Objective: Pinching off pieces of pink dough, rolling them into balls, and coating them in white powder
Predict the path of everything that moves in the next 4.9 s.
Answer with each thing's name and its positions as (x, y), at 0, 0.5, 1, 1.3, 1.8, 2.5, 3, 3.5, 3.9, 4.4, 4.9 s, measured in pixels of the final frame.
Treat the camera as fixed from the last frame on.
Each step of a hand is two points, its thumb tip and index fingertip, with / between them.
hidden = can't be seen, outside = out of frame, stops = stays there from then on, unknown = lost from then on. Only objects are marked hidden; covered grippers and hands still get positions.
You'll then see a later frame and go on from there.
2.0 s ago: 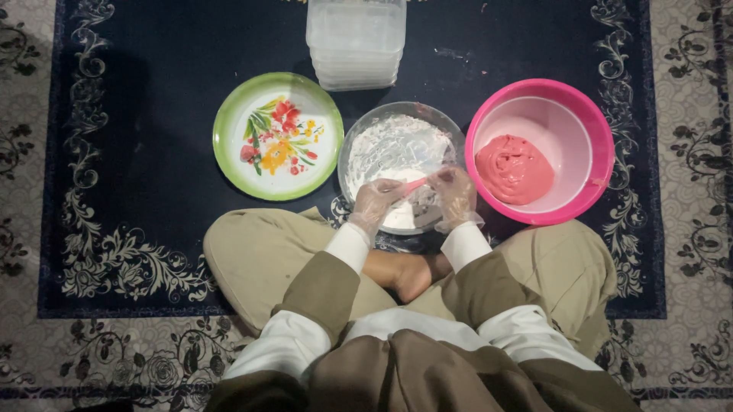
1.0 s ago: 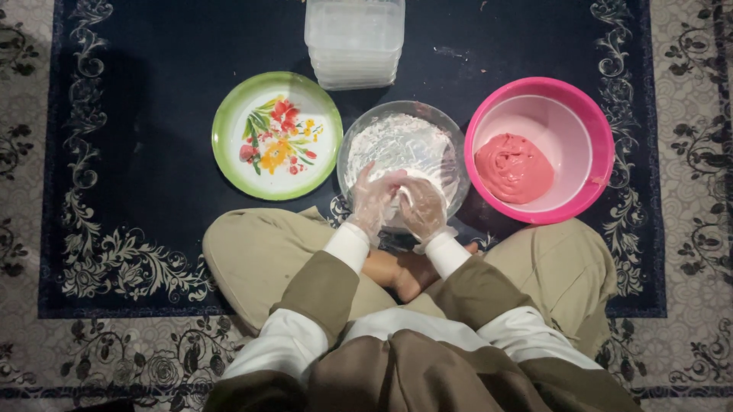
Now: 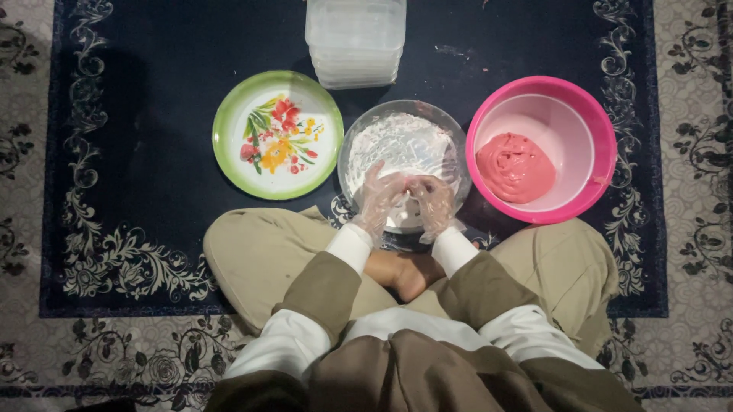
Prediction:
left hand: (403, 184)/(387, 159) (400, 181)/(396, 172) (409, 181)/(406, 178) (412, 184)/(409, 184) (404, 180)/(402, 181) (408, 188)/(413, 187) (411, 190)/(411, 186) (402, 188)/(402, 185) (399, 184)/(400, 180) (405, 182)/(404, 179) (402, 184)/(412, 184)
right hand: (409, 180)/(411, 180) (428, 177)/(423, 165) (410, 180)/(408, 181) (415, 182)/(410, 186) (425, 175)/(423, 179) (434, 173)/(434, 182) (422, 178)/(425, 176) (411, 174)/(413, 176) (414, 182)/(411, 176) (424, 174)/(420, 167) (408, 185)/(411, 183)

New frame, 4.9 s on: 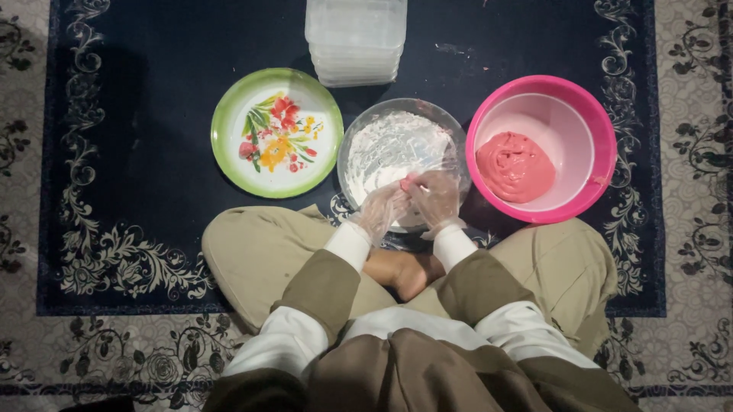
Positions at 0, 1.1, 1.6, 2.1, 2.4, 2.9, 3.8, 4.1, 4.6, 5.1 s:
left hand: (402, 183)/(412, 183) (399, 177)/(404, 180) (402, 178)/(405, 176) (402, 181)/(395, 169) (404, 180)/(397, 165) (402, 179)/(400, 166) (398, 183)/(388, 169) (401, 182)/(395, 166) (400, 185)/(396, 168) (405, 184)/(406, 162)
right hand: (409, 184)/(411, 182) (407, 182)/(411, 176) (392, 197)/(397, 182) (399, 199)/(402, 179) (402, 200)/(406, 174) (398, 201)/(405, 177) (396, 202)/(412, 165) (404, 190)/(415, 163) (395, 202)/(404, 174) (397, 199)/(405, 180)

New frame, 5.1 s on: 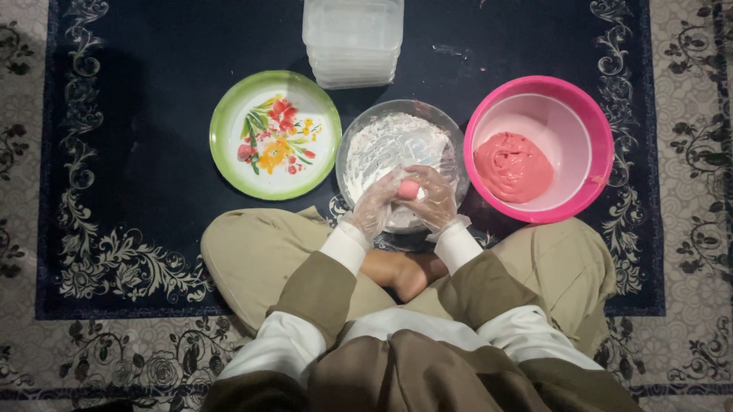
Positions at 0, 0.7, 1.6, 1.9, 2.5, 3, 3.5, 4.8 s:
left hand: (404, 185)/(404, 163) (401, 189)/(385, 156) (402, 180)/(400, 167) (407, 184)/(406, 169) (416, 193)/(360, 146) (413, 193)/(405, 174) (413, 187)/(406, 181) (405, 186)/(395, 187)
right hand: (396, 200)/(403, 181) (398, 194)/(408, 179) (403, 179)/(410, 171) (407, 171)/(405, 173) (420, 180)/(423, 179) (423, 174)/(416, 186) (416, 180)/(412, 185) (401, 190)/(399, 192)

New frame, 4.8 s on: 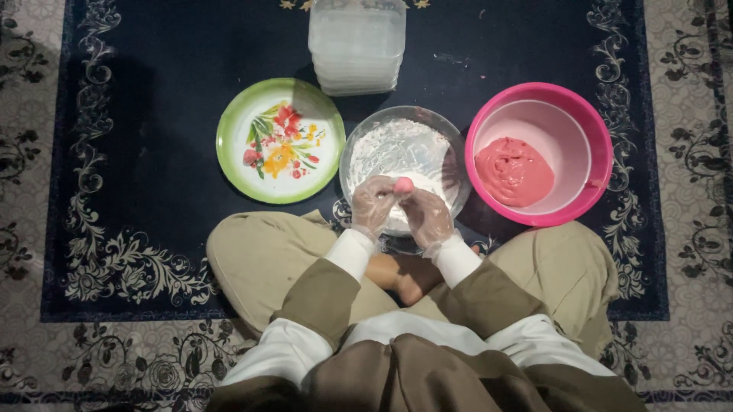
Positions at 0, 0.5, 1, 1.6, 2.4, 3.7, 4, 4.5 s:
left hand: (406, 190)/(396, 190) (416, 199)/(408, 191) (418, 196)/(407, 176) (415, 194)/(407, 183) (413, 193)/(398, 183) (407, 185)/(403, 174) (403, 184)/(401, 182) (397, 179)/(394, 177)
right hand: (402, 194)/(400, 196) (423, 185)/(413, 187) (418, 188)/(422, 184) (419, 189)/(421, 185) (411, 190)/(414, 189) (409, 192)/(412, 184) (422, 182)/(418, 181) (422, 183)/(428, 168)

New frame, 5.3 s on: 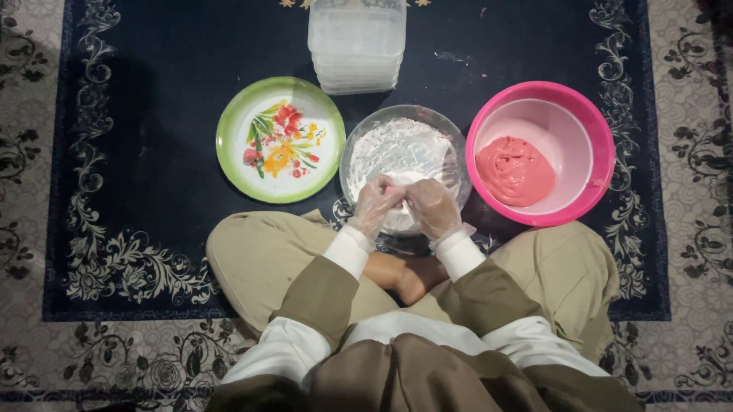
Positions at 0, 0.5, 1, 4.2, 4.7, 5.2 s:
left hand: (406, 188)/(395, 186) (408, 194)/(398, 187) (409, 188)/(396, 187) (360, 176)/(391, 162) (364, 208)/(373, 167) (399, 171)/(378, 156)
right hand: (408, 197)/(411, 197) (414, 203)/(416, 206) (422, 185)/(414, 185) (452, 156)/(417, 135) (435, 166)/(399, 144) (362, 212)/(365, 175)

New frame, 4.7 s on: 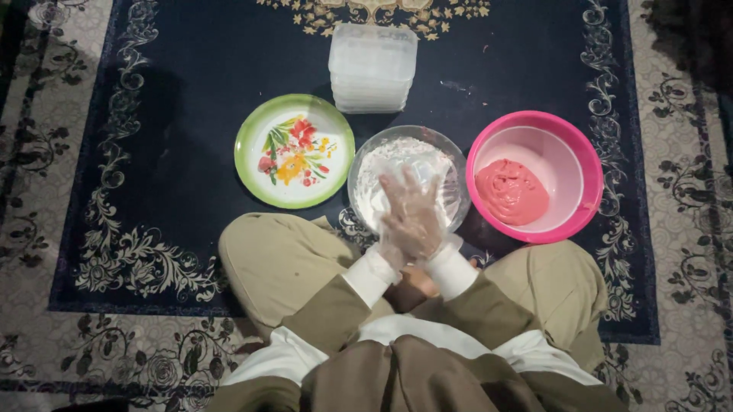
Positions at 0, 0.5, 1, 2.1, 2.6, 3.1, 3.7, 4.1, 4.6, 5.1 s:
left hand: (372, 215)/(382, 179) (407, 183)/(389, 167) (358, 182)/(399, 170) (417, 180)/(388, 162) (361, 181)/(393, 162) (399, 205)/(384, 174) (404, 186)/(394, 169) (391, 180)/(387, 162) (395, 193)/(393, 166) (392, 202)/(395, 174)
right hand: (440, 180)/(408, 158) (369, 221)/(373, 186) (412, 186)/(403, 156) (417, 176)/(390, 161) (438, 165)/(405, 152) (421, 173)/(404, 149) (384, 205)/(380, 180) (416, 181)/(399, 155) (420, 186)/(402, 161) (425, 176)/(414, 150)

